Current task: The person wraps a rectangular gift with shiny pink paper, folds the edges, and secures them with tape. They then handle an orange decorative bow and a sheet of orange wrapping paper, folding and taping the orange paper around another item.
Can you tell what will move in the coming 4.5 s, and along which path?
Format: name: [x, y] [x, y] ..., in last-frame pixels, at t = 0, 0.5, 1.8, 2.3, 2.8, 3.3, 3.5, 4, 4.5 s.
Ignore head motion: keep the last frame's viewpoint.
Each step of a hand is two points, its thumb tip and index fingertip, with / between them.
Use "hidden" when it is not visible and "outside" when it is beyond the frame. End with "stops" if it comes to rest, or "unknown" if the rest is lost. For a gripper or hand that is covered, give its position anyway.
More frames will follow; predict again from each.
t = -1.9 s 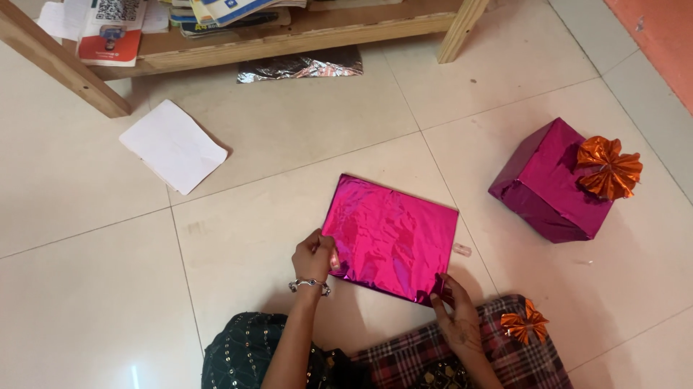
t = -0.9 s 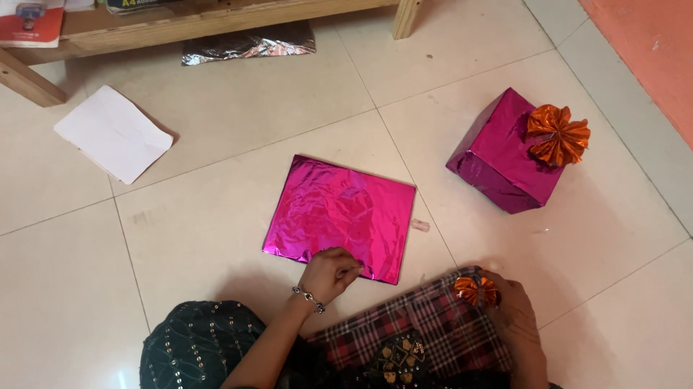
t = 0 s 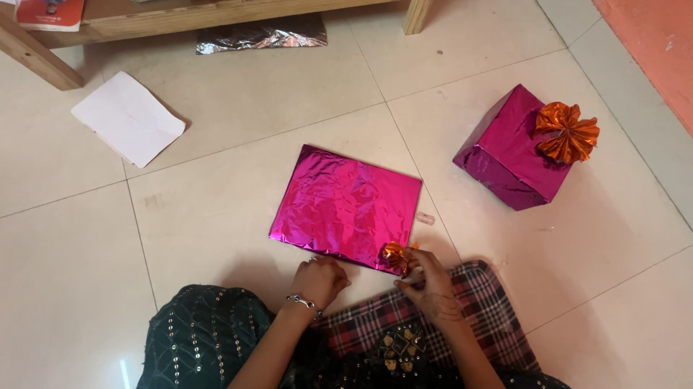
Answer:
small orange foil bow piece: [398, 256] [401, 262] [400, 267] [392, 274] [393, 271] [393, 266] stops
left hand: [347, 284]/[343, 283] [349, 283]/[345, 282] [372, 276]/[366, 256] [381, 271]/[382, 259] [385, 274]/[386, 268] [381, 274]/[382, 259] stops
right hand: [396, 284]/[405, 250] [400, 279]/[410, 243] [407, 272]/[419, 234] [399, 281]/[406, 242] [394, 285]/[393, 260] [416, 257]/[409, 257] [419, 257]/[411, 251] [428, 254]/[420, 240] [416, 258]/[419, 239]

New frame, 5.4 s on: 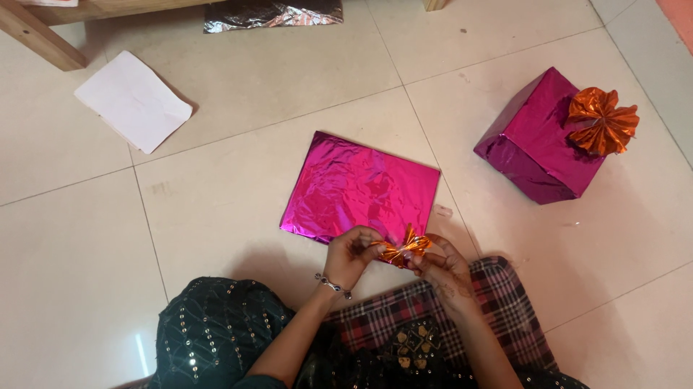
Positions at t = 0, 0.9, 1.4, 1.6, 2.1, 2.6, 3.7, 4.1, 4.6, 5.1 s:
small orange foil bow piece: [403, 249] [399, 227] [391, 217] [400, 226] [410, 229] [398, 236] [384, 224] [397, 228] [401, 231] [402, 232]
left hand: [383, 248]/[382, 239] [353, 223]/[349, 222] [348, 219]/[344, 218] [357, 224]/[354, 221] [360, 223]/[352, 211] [356, 220]/[345, 202] [343, 211]/[333, 195] [359, 217]/[350, 201] [368, 226]/[357, 211] [365, 222]/[363, 222]
right hand: [418, 259]/[421, 238] [505, 262]/[514, 246] [525, 252]/[538, 242] [507, 241]/[518, 226] [442, 247]/[436, 240] [438, 249]/[435, 248] [463, 240]/[461, 231] [494, 254]/[431, 232] [443, 247]/[438, 226] [442, 245]/[437, 244]

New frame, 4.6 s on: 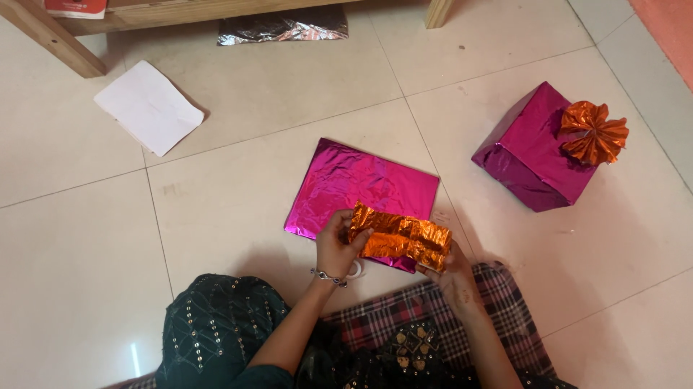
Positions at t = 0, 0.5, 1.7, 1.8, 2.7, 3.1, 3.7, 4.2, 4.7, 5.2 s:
small orange foil bow piece: [401, 237] [402, 238] [424, 273] [426, 272] [447, 255] [429, 287] [427, 277] [432, 272] [434, 264] [424, 268]
left hand: [370, 231]/[359, 216] [366, 227]/[364, 227] [387, 254]/[384, 251] [389, 255]/[386, 252] [378, 246]/[380, 238] [397, 269]/[392, 251] [393, 282]/[413, 251] [392, 266]/[396, 249] [384, 269]/[395, 247] [402, 328]/[407, 311]
right hand: [442, 252]/[436, 232] [440, 251]/[435, 250] [467, 248]/[470, 243] [468, 251]/[480, 241] [499, 248]/[503, 244] [456, 295]/[466, 288] [426, 330]/[426, 314] [423, 316]/[426, 308] [429, 309]/[432, 301] [422, 322]/[420, 313]

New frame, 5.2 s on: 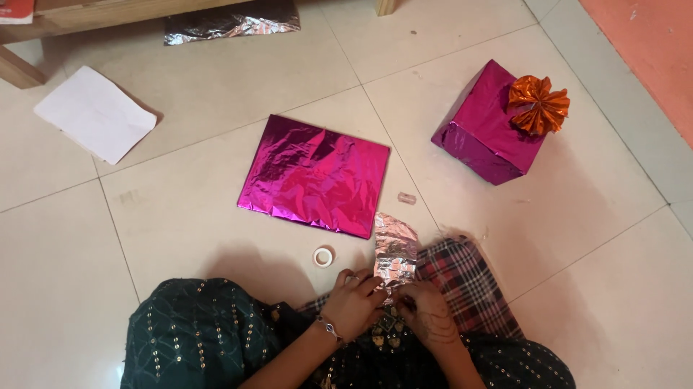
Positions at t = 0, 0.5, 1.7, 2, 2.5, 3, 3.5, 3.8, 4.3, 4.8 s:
small orange foil bow piece: [395, 253] [397, 255] [407, 248] [406, 247] [405, 245] [424, 213] [423, 210] [438, 262] [439, 256] [424, 147]
large orange and silver foil sheet: [232, 22] [232, 22] [232, 22] [232, 22] [232, 22] [232, 22] [232, 22] [232, 22] [254, 80] [348, 138]
left hand: [379, 313]/[382, 296] [375, 296]/[371, 292] [379, 282]/[375, 278] [378, 279]/[373, 278] [377, 280]/[373, 273] [374, 266]/[376, 255] [273, 140]/[260, 119] [246, 135]/[238, 115] [242, 166]/[241, 156] [302, 228]/[309, 227]
right hand: [397, 306]/[395, 297] [408, 297]/[410, 294] [402, 292]/[407, 287] [401, 289]/[408, 285] [396, 290]/[400, 277] [435, 239]/[432, 230] [371, 246]/[378, 230] [371, 289]/[373, 279] [371, 295]/[372, 287] [411, 258]/[414, 240]

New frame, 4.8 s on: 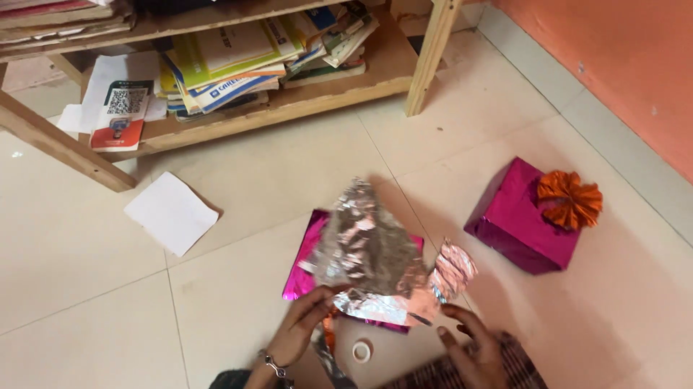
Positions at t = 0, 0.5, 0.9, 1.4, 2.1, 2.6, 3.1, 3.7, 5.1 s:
flat gift wrapped in pink foil: [309, 265] [309, 265] [309, 265] [309, 265] [309, 265] [309, 265] [376, 225] [304, 196] [304, 196]
large orange and silver foil sheet: [366, 257] [410, 267] [410, 263] [411, 256] [446, 264] [579, 241] [551, 212] [556, 224] [479, 242]
left hand: [326, 302]/[333, 300] [331, 268]/[347, 274] [317, 262]/[331, 267] [313, 253]/[323, 257] [334, 255]/[343, 260] [432, 238]/[427, 204] [384, 296]/[385, 290] [439, 263]/[442, 254] [403, 269]/[399, 265]
right hand: [442, 334]/[445, 313] [453, 286]/[425, 285] [463, 285]/[445, 281] [481, 275]/[469, 265] [535, 277]/[521, 266] [657, 298]/[640, 281] [619, 304]/[608, 296] [610, 308]/[604, 298] [542, 284]/[532, 279]

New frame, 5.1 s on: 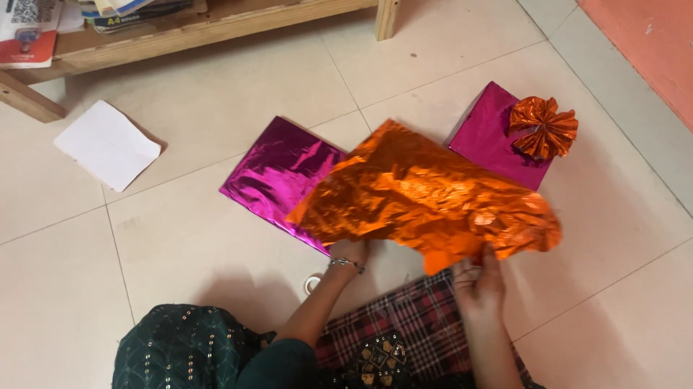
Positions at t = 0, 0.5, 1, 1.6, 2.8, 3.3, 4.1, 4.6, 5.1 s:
flat gift wrapped in pink foil: [281, 178] [281, 178] [281, 178] [281, 178] [240, 164] [234, 149] stops
large orange and silver foil sheet: [422, 200] [317, 223] [316, 213] [347, 215] [381, 220] [363, 216] [348, 224] [346, 223] [339, 224]
left hand: [365, 236]/[363, 232] [298, 276]/[293, 266] [217, 229]/[217, 226] [281, 217]/[283, 211] [292, 224]/[288, 223] [279, 219]/[280, 215] [316, 232]/[319, 223] [309, 227]/[313, 222] [316, 223]/[317, 214]
right hand: [493, 244]/[484, 239] [417, 265]/[405, 256] [382, 263]/[384, 247] [390, 262]/[407, 243] [384, 258]/[391, 235] [355, 267]/[363, 239] [385, 255]/[403, 225] [395, 247]/[426, 225] [441, 234]/[446, 223]

